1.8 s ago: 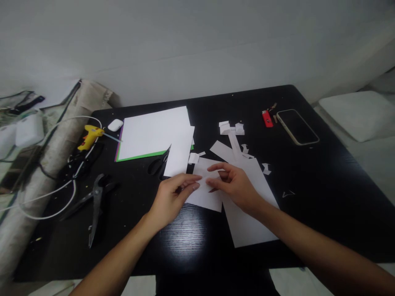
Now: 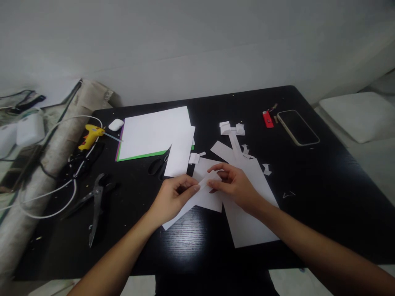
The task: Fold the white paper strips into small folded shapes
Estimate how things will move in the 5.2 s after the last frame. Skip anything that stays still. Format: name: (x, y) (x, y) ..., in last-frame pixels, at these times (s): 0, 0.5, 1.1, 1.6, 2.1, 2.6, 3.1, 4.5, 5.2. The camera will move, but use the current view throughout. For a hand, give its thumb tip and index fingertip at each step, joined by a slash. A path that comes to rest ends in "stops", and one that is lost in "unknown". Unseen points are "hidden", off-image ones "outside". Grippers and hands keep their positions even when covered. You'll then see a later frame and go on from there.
long white paper strip: (193, 198) (198, 185) (193, 187) (193, 187) (193, 187) (192, 215) (196, 215) (208, 195) (211, 195)
left hand: (200, 186)/(199, 189) (197, 188)/(203, 183) (199, 188)/(205, 184) (199, 188)/(204, 184) (199, 187)/(203, 185) (203, 193)/(200, 197) (203, 193)/(201, 199) (200, 182)/(196, 190) (199, 181)/(195, 190)
right hand: (207, 182)/(208, 173) (204, 184)/(205, 181) (203, 185)/(204, 184) (203, 184)/(205, 183) (204, 184)/(205, 182) (204, 183)/(207, 172) (207, 176)/(206, 175) (198, 190)/(197, 196) (200, 185)/(202, 196)

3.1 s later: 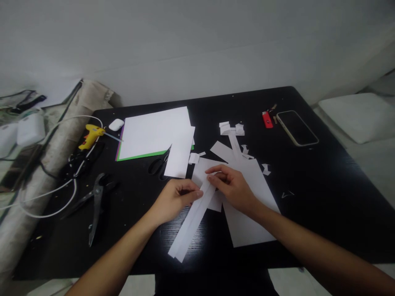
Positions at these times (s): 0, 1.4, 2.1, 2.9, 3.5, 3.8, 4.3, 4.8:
long white paper strip: (196, 215) (207, 194) (210, 195) (208, 194) (201, 187) stops
left hand: (202, 192)/(200, 198) (199, 181)/(195, 189) (199, 181)/(194, 190) (200, 184)/(197, 191) (196, 176)/(190, 189) (197, 178)/(193, 189) (197, 179)/(193, 190) (201, 182)/(197, 193)
right hand: (206, 176)/(205, 175) (197, 190)/(196, 195) (199, 184)/(201, 195) (197, 190)/(198, 198) stops

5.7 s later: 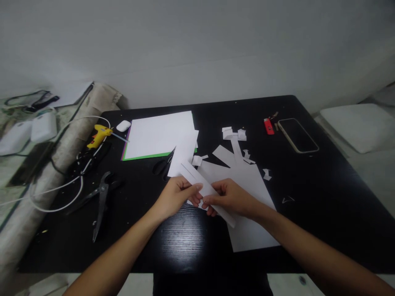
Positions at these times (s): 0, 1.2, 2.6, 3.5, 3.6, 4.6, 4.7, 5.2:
long white paper strip: (206, 191) (206, 191) (205, 192) (206, 195) (205, 194) (207, 194) (207, 195) (195, 182)
left hand: (204, 185)/(201, 195) (204, 186)/(201, 196) (192, 175)/(189, 185) (195, 176)/(191, 185) (194, 175)/(190, 183) (203, 187)/(202, 194) (203, 187)/(202, 194) (193, 176)/(189, 187)
right hand: (201, 201)/(203, 203) (201, 196)/(202, 202) (201, 198)/(203, 205) (201, 193)/(204, 200) stops

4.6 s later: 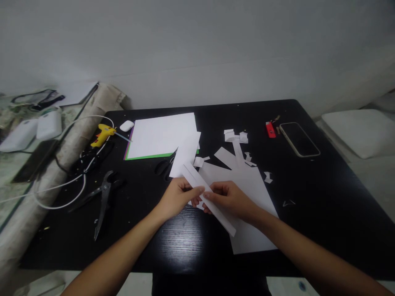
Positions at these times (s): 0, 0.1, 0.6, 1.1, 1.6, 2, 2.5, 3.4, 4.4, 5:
long white paper strip: (208, 196) (208, 196) (196, 183) (193, 180) (201, 188) (190, 177) (194, 180) (182, 175) stops
left hand: (205, 188)/(203, 195) (205, 188)/(203, 195) (194, 177)/(191, 188) (190, 172)/(189, 181) (204, 187)/(201, 197) (187, 171)/(184, 184) (196, 177)/(192, 190) (198, 178)/(197, 190) (203, 184)/(202, 193) (203, 183)/(201, 193)

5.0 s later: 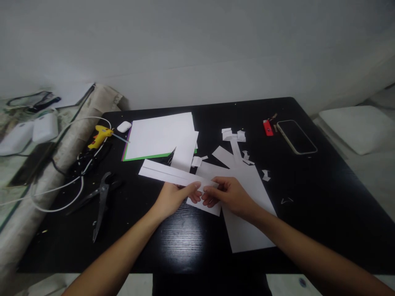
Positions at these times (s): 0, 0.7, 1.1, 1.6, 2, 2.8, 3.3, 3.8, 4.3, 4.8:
long white paper strip: (180, 178) (180, 179) (179, 180) (182, 182) (180, 181) (172, 175) (174, 180) (176, 180) (166, 170) (179, 179)
left hand: (200, 183)/(199, 192) (202, 185)/(201, 193) (202, 185)/(201, 196) (203, 188)/(203, 196) (202, 185)/(200, 198) (195, 177)/(193, 191) (198, 182)/(197, 194) (199, 182)/(198, 193) (188, 172)/(188, 184) (200, 182)/(197, 192)
right hand: (202, 188)/(204, 193) (202, 188)/(203, 192) (203, 189)/(204, 191) (202, 190)/(206, 193) (203, 188)/(207, 192) (207, 183)/(211, 184) (204, 186)/(206, 186) (206, 186)/(206, 187) (211, 180)/(212, 184) (203, 189)/(205, 192)

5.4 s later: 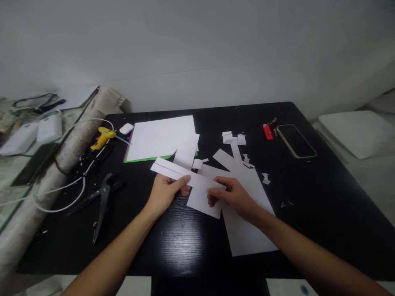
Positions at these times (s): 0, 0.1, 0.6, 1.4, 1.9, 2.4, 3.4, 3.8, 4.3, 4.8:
long white paper strip: (188, 178) (194, 182) (201, 192) (217, 219) (196, 190) (191, 174) (204, 166) (203, 169) (203, 211) (197, 220)
left hand: (190, 176)/(187, 190) (196, 183)/(193, 193) (192, 180)/(188, 190) (204, 193)/(199, 199) (176, 169)/(171, 178) (161, 159)/(155, 169) (172, 162)/(175, 160) (179, 166)/(178, 164) (194, 180)/(191, 173) (198, 178)/(201, 184)
right hand: (206, 190)/(210, 194) (205, 194)/(208, 199) (204, 198)/(209, 203) (202, 199)/(205, 203) (203, 198)/(207, 203) (211, 181)/(213, 187) (217, 172)/(216, 168) (218, 168)/(219, 168) (202, 215)/(202, 213) (205, 188)/(209, 189)

